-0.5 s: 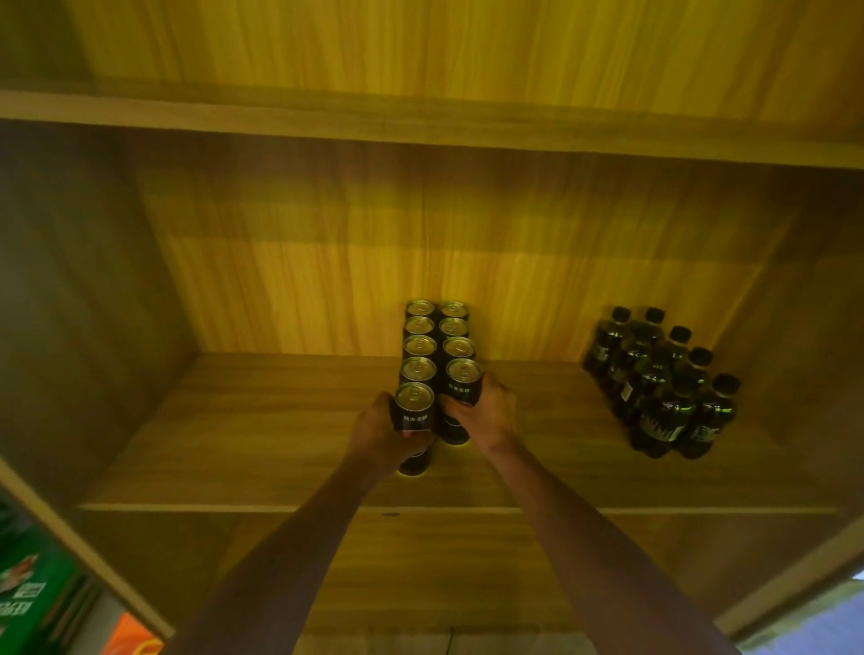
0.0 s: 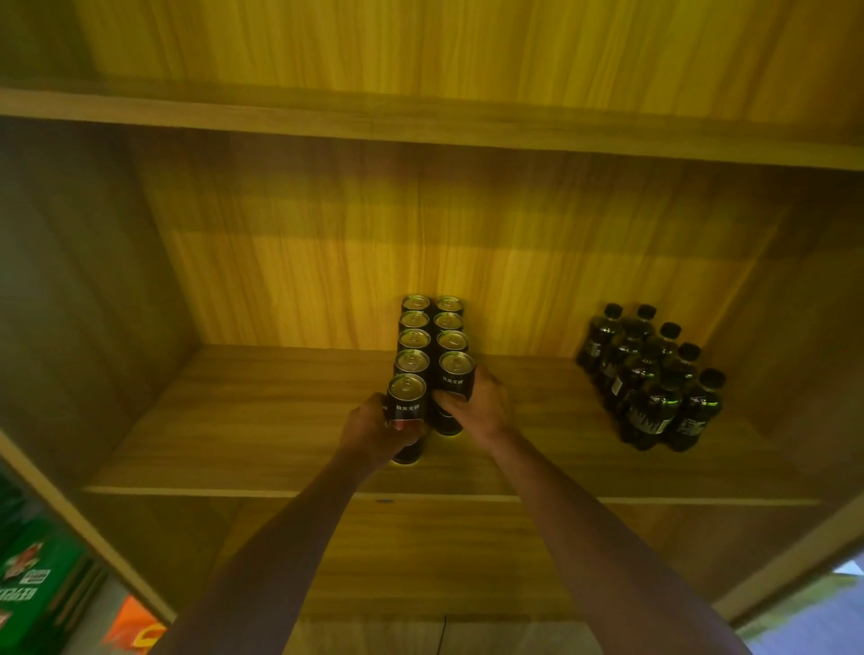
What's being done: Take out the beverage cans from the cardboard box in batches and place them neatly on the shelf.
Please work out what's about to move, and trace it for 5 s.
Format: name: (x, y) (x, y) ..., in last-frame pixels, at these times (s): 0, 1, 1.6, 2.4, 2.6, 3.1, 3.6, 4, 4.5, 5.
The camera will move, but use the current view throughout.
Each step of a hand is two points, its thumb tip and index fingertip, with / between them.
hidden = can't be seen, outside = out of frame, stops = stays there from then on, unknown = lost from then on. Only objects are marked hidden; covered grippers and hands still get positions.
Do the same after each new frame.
black Pepsi can: (406, 417) (410, 395) stops
black Pepsi can: hidden hidden outside outside outside outside (374, 531) (417, 458) (403, 453) (405, 450)
black Pepsi can: hidden outside outside outside outside outside (444, 526) (468, 442) (456, 432) (451, 420)
left hand: (424, 429)/(401, 404) (378, 597)/(369, 536) outside outside outside outside (399, 534)/(378, 489) (433, 461)/(425, 424) (422, 454)/(396, 428) (429, 450)/(397, 425)
right hand: (432, 396)/(457, 371) (421, 584)/(444, 518) outside outside outside outside (420, 526)/(449, 500) (443, 441)/(458, 414) (434, 437)/(451, 409) (431, 424)/(453, 401)

